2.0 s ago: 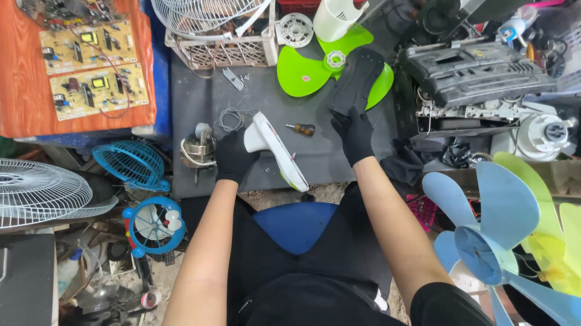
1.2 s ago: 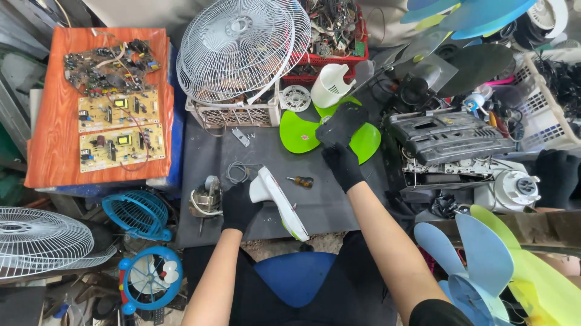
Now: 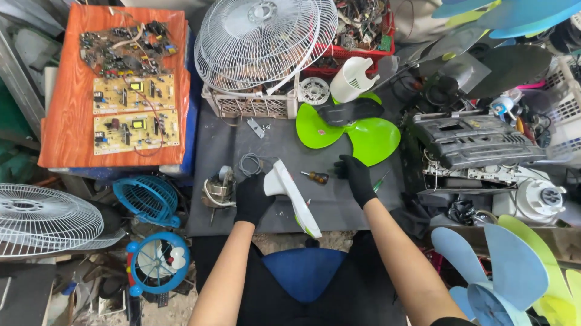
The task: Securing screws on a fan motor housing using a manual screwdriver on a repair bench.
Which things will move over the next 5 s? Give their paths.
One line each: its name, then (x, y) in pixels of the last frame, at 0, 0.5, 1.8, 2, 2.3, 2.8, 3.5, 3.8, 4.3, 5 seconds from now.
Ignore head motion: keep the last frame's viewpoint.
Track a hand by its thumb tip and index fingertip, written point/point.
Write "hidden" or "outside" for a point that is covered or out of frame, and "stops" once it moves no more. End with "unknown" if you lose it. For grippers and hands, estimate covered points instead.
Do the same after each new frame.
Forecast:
black oblong plastic cover plate: (350, 111) (350, 111) (376, 131) (376, 124) stops
small white plastic ring nut: (347, 118) (347, 118) (347, 118) (347, 118) (347, 118) (347, 118) (346, 118) (347, 117) (339, 127) (320, 143)
left hand: (273, 191)/(267, 183) (272, 190)/(266, 183) (271, 190)/(265, 183) (272, 188)/(265, 183) (272, 188)/(265, 182) (272, 181)/(263, 180) stops
right hand: (343, 156)/(339, 156) (336, 137)/(333, 138) (387, 157)/(384, 162) (383, 166)/(380, 166) (346, 173)/(343, 173) (342, 137)/(354, 126) (336, 125)/(350, 114) (338, 120)/(351, 111) (330, 138)/(337, 117) (308, 157)/(315, 130)

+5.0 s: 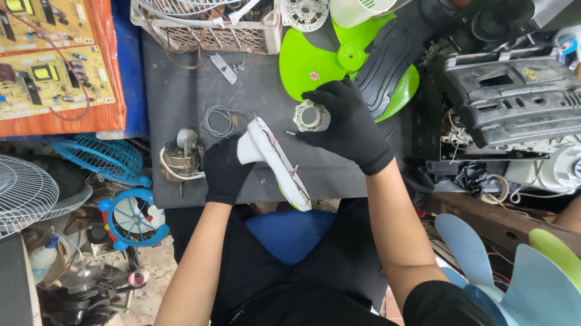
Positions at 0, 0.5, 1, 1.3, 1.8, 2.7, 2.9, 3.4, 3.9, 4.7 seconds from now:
small white plastic ring nut: (310, 116) (308, 127) (320, 136) (327, 125) (356, 54) stops
stubby orange and black screwdriver: (291, 133) (291, 133) (291, 133) (291, 133) (291, 133) (291, 133) (291, 133) (291, 133) (307, 134) (309, 137)
left hand: (252, 147)/(240, 143) (252, 148)/(241, 141) (253, 149)/(240, 143) (253, 150)/(239, 142) (259, 152)/(245, 145) (254, 151)/(241, 144) (256, 151)/(242, 144) (253, 152)/(244, 150) (254, 158)/(245, 154) (247, 153)/(235, 142)
right hand: (294, 136)/(304, 98) (298, 143)/(299, 107) (303, 154)/(315, 119) (309, 141)/(326, 109) (343, 67)/(362, 49) (339, 65)/(360, 47) (338, 66)/(361, 47) (315, 133)/(321, 113) (307, 143)/(317, 132) (309, 144)/(319, 132)

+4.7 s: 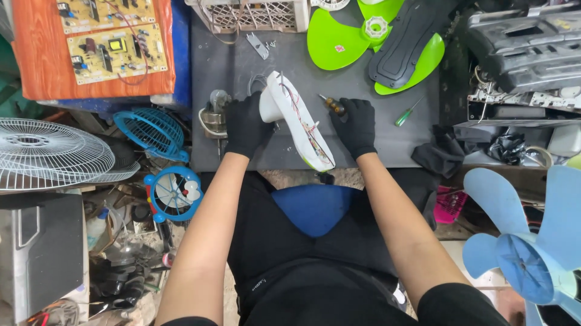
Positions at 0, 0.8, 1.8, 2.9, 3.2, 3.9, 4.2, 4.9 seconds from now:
white plastic fan base housing with wiring: (297, 120) (306, 121) (294, 118) (237, 116) (233, 116) (291, 100) (281, 100) (283, 105)
stubby orange and black screwdriver: (332, 105) (333, 104) (331, 105) (329, 103) (330, 105) (358, 89) (374, 94) (416, 97)
left hand: (273, 115)/(263, 103) (283, 127)/(275, 89) (330, 136)/(295, 120) (224, 146)/(223, 96) (223, 154)/(217, 100) (307, 129)/(265, 100) (304, 120)/(254, 97) (311, 125)/(258, 110)
right hand: (332, 113)/(342, 101) (332, 112)/(342, 100) (330, 111)/(340, 100) (331, 111)/(340, 98) (331, 113)/(340, 100) (365, 82)/(338, 84) (382, 100)/(366, 105) (425, 97)/(402, 100)

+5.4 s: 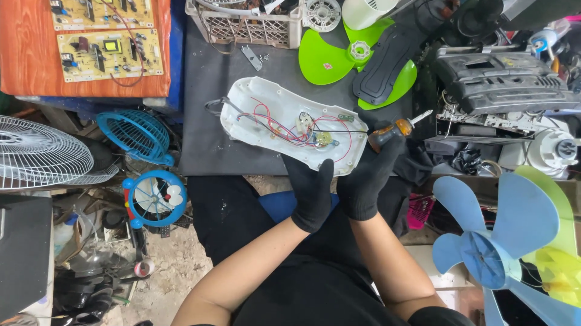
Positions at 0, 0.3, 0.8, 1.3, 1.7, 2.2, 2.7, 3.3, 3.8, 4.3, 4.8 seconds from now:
white plastic fan base housing with wiring: (294, 125) (295, 125) (298, 126) (301, 128) (303, 131) (309, 136) (309, 133) (309, 136) (308, 133) stops
stubby orange and black screwdriver: (399, 129) (398, 122) (391, 114) (395, 113) (395, 118) (402, 123) (399, 117) (398, 116) (399, 111) stops
left hand: (338, 156)/(282, 139) (307, 168)/(301, 153) (315, 154)/(308, 161) (274, 144)/(235, 119) (270, 138)/(244, 99) (275, 151)/(235, 116) (247, 128)/(241, 120) (267, 129)/(260, 135) (247, 121)/(244, 130) (226, 116)/(237, 102) (218, 129)/(217, 122)
right hand: (402, 129)/(379, 131) (394, 123)/(377, 114) (385, 115)/(357, 128) (380, 111)/(363, 123) (382, 112)/(366, 117) (395, 120)/(373, 122) (400, 126)/(378, 121) (400, 127)/(377, 120) (400, 121)/(378, 117) (400, 121)/(378, 117) (402, 113)/(376, 113)

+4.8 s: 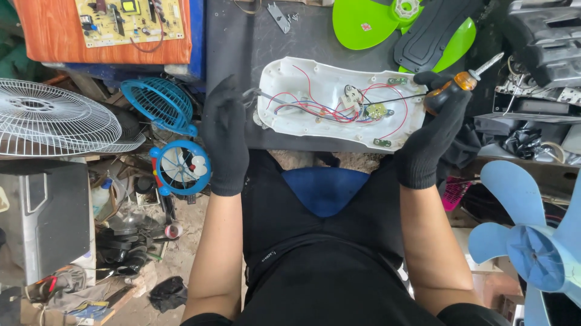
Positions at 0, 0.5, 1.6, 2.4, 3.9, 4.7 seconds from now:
stubby orange and black screwdriver: (462, 83) (455, 85) (455, 90) (451, 89) (460, 79) (458, 81)
left hand: (240, 102)/(239, 94) (321, 121)/(333, 100) (298, 98)/(295, 93) (343, 120)/(341, 112) (268, 78)/(279, 64) (289, 91)/(288, 90)
right hand: (462, 86)/(426, 86) (449, 88)/(418, 95) (455, 88)/(418, 95) (440, 95)/(413, 92) (461, 85)/(428, 91) (447, 80)/(428, 81)

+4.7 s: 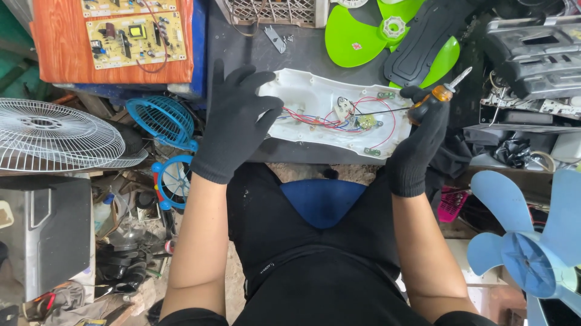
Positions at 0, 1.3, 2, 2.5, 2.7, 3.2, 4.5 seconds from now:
stubby orange and black screwdriver: (439, 94) (439, 93) (439, 93) (438, 94) (439, 96) (436, 94) (439, 81)
left hand: (283, 106)/(283, 105) (269, 110)/(264, 109) (271, 111)/(266, 98) (282, 106)/(286, 109) (273, 115)/(269, 108) (276, 114)/(258, 108) (265, 116)/(261, 108)
right hand: (429, 94)/(412, 94) (433, 91)/(413, 95) (441, 104)/(415, 105) (438, 104)/(416, 108) (437, 99)/(412, 102) (437, 99)/(404, 104) (436, 87)/(403, 88)

